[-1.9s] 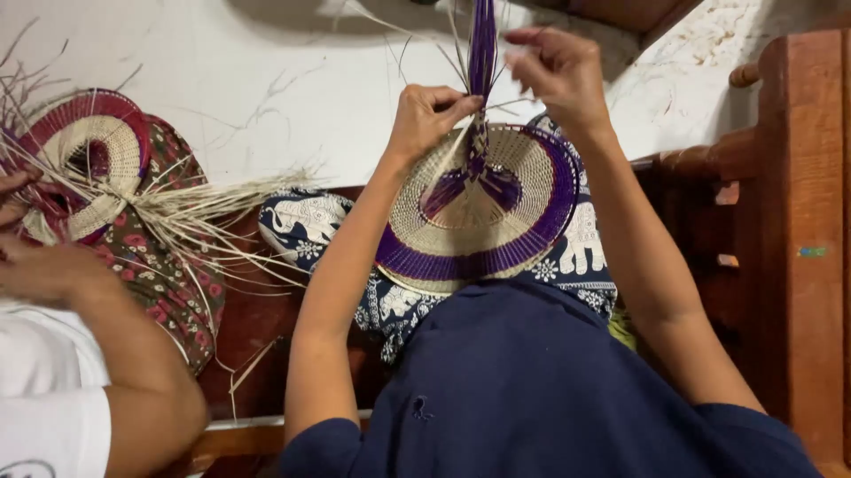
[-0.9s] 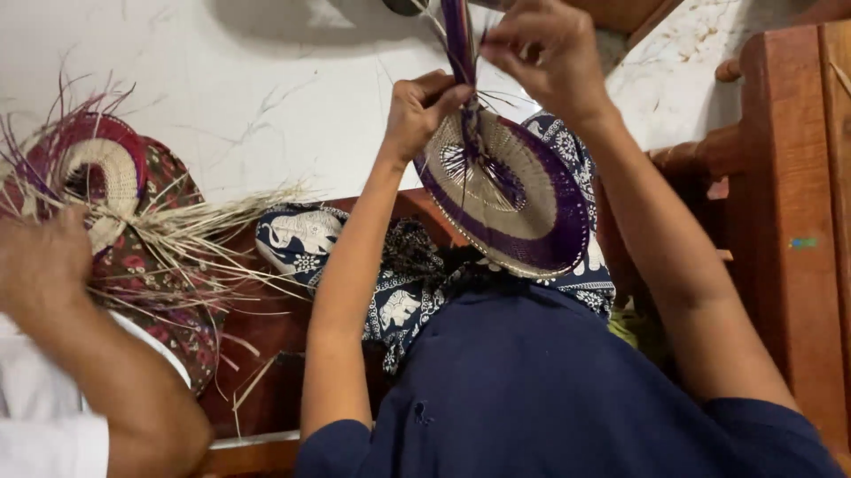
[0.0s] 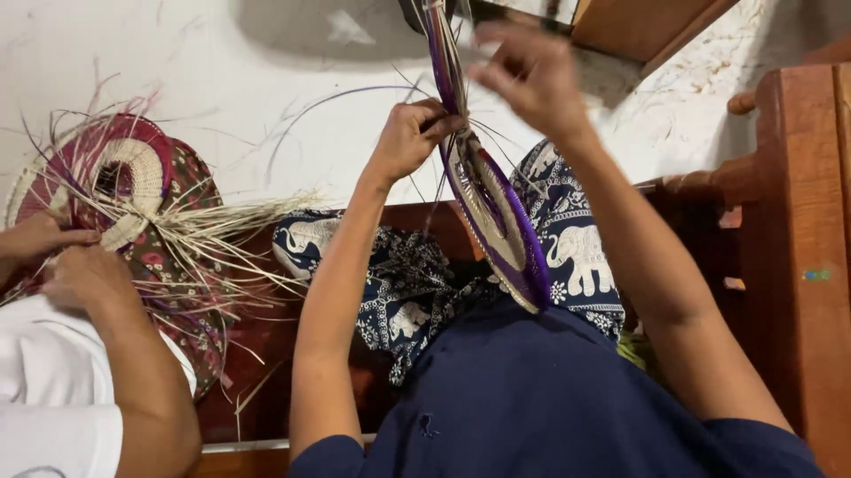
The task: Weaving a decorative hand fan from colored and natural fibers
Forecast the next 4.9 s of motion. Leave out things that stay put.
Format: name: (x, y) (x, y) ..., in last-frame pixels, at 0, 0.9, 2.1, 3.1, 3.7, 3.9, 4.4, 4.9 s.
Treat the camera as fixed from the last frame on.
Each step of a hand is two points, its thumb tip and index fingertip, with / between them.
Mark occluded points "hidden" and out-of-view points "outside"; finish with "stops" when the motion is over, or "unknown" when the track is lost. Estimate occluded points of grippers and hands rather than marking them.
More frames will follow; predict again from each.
purple and natural woven hand fan: (484, 199) (464, 206) (474, 211) (481, 212) (488, 213) stops
left hand: (465, 121)/(461, 139) (448, 126)/(427, 148) (464, 130)/(463, 133) (478, 131)/(474, 138) (479, 130)/(475, 134) (479, 134)/(480, 131) (488, 133)/(484, 132) (484, 134)/(478, 137)
right hand: (470, 67)/(473, 41) (454, 115)/(475, 138) (472, 101)/(474, 102) (520, 94)/(518, 91) (493, 124)/(497, 104) (498, 103)/(491, 122) (488, 23)/(464, 41) (488, 156)/(514, 129)

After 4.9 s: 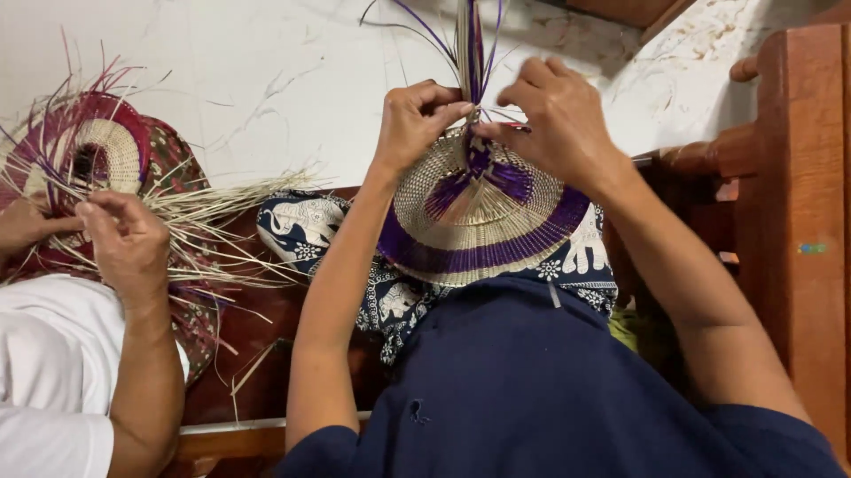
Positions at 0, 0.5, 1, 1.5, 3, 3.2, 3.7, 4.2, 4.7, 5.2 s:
purple and natural woven hand fan: (479, 194) (484, 192) (488, 192) (481, 192) (480, 176) (468, 175) (421, 189) (450, 202) (467, 197) (472, 194)
left hand: (472, 107)/(465, 111) (481, 105)/(476, 110) (484, 106)/(484, 103) (481, 98)/(467, 108) (479, 102)/(473, 79) (456, 88)/(451, 88) (411, 101)/(369, 122) (439, 127)/(428, 124) (461, 104)/(454, 109) (464, 110)/(462, 112)
right hand: (474, 132)/(503, 101) (507, 54)/(498, 90) (490, 70)/(490, 76) (456, 219)/(456, 213) (485, 76)/(470, 72) (448, 79)/(478, 19) (424, 111)/(437, 125) (433, 150)/(445, 126) (491, 55)/(479, 59) (493, 145)/(463, 126)

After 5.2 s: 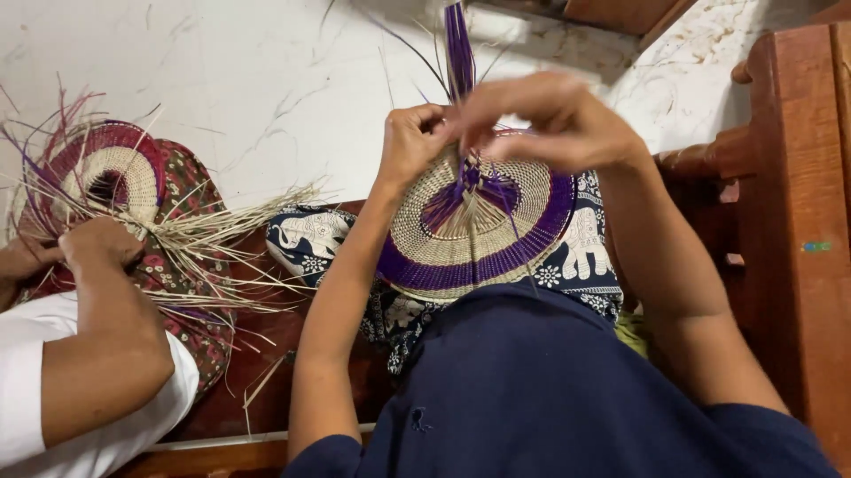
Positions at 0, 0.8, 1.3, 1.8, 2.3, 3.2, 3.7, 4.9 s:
purple and natural woven hand fan: (472, 204) (470, 201) (495, 179) (472, 190) (465, 203) (422, 203) (437, 189) (471, 205)
left hand: (461, 124)/(460, 126) (469, 116)/(464, 123) (480, 106)/(480, 102) (458, 116)/(425, 137) (438, 128)/(420, 141) (395, 124)/(356, 154) (416, 111)/(420, 107) (461, 122)/(447, 144)
right hand: (483, 157)/(454, 140) (521, 59)/(529, 73) (506, 88)/(524, 114) (469, 152)/(485, 166) (435, 159)/(451, 173) (394, 157)/(402, 160) (449, 55)/(432, 90) (446, 158)/(444, 129)

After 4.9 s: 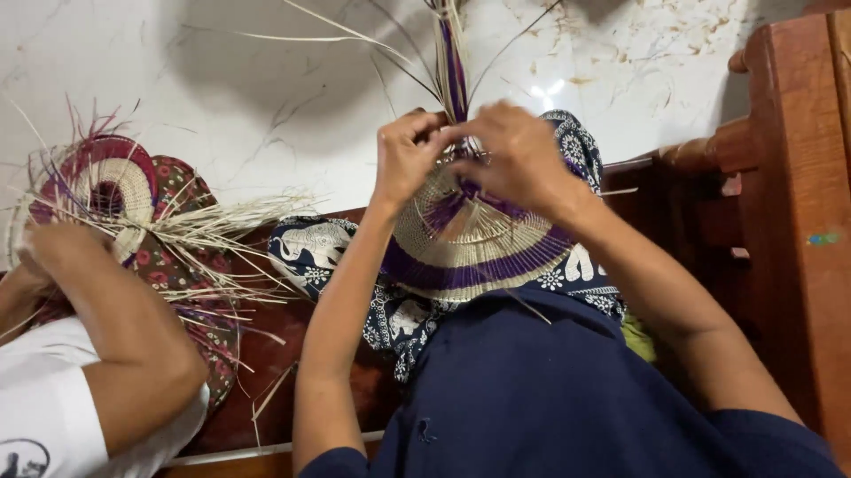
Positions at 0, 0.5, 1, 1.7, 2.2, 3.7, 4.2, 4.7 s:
purple and natural woven hand fan: (472, 210) (479, 208) (487, 203) (492, 208) (495, 207) (466, 203) (480, 206) (481, 205)
left hand: (459, 127)/(445, 149) (465, 127)/(458, 146) (477, 122)/(455, 147) (461, 127)/(442, 150) (458, 128)/(456, 140) (429, 127)/(429, 116) (474, 111)/(471, 113) (469, 113)/(476, 117)
right hand: (445, 163)/(442, 135) (582, 16)/(549, 81) (491, 148)/(503, 121) (454, 15)/(462, 8) (463, 32)/(466, 28) (427, 135)/(455, 136) (468, 148)/(477, 128) (475, 94)/(471, 92)

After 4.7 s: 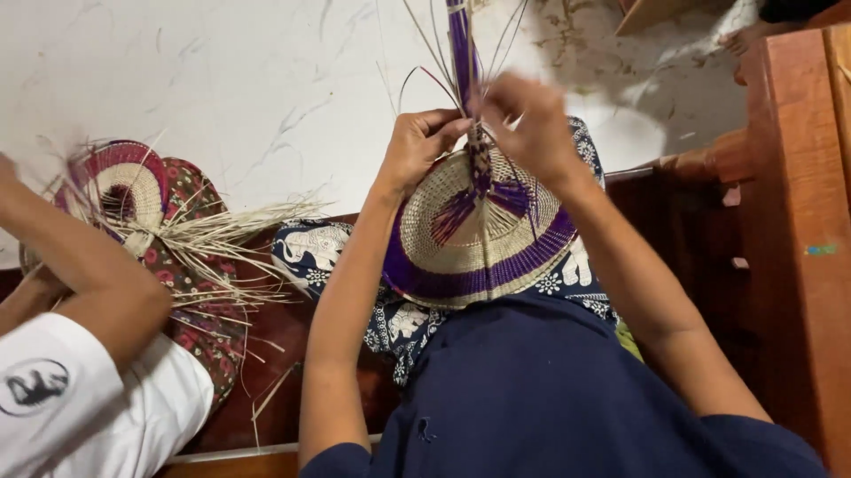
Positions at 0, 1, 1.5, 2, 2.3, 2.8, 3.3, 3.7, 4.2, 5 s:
purple and natural woven hand fan: (481, 212) (490, 211) (492, 208) (548, 201) (535, 209) (557, 208) (586, 174) (549, 182) (516, 169) (517, 179)
left hand: (471, 123)/(478, 127) (487, 124)/(482, 139) (485, 118)/(476, 141) (567, 93)/(559, 105) (532, 116)/(514, 127) (563, 122)/(542, 134) (574, 61)/(573, 75) (506, 76)/(476, 102) (475, 68)/(461, 96) (465, 62)/(458, 87)
right hand: (477, 105)/(473, 103) (536, 18)/(516, 42) (519, 74)/(521, 86) (535, 174)/(530, 171) (537, 164)/(550, 139) (585, 60)/(560, 86) (584, 6)/(592, 13) (515, 104)/(531, 95) outside/(471, 28) (458, 51)/(475, 46)

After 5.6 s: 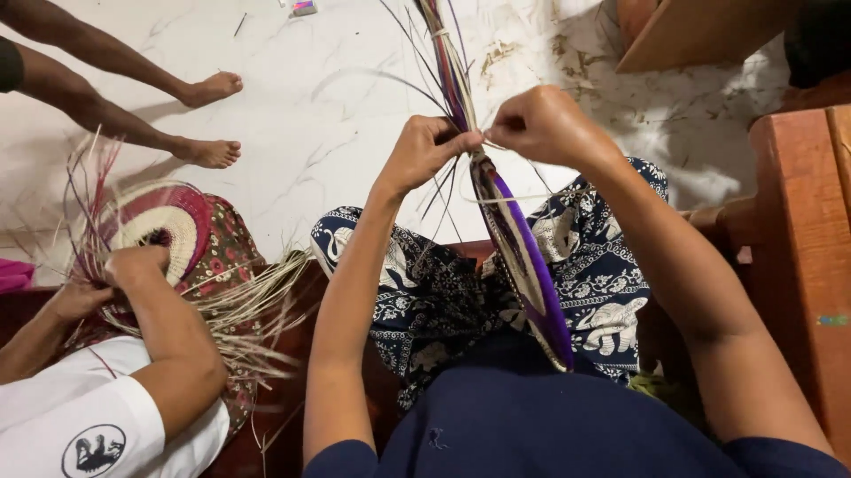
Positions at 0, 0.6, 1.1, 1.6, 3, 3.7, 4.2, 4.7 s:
purple and natural woven hand fan: (516, 246) (459, 239) (454, 231) (511, 253) (534, 245) (531, 238) (515, 109) (515, 142)
left hand: (487, 143)/(453, 165) (457, 125)/(436, 150) (454, 144)/(443, 162) (483, 150)/(472, 150) (524, 162)/(507, 157) (522, 148)/(493, 161) (497, 66)/(479, 89) (500, 24)/(479, 3)
right hand: (492, 140)/(499, 141) (444, 207)/(461, 217) (488, 66)/(450, 74) (480, 166)/(496, 166) (534, 116)/(530, 133) (557, 162)/(535, 163) (697, 12)/(671, 52) (637, 100)/(626, 110)

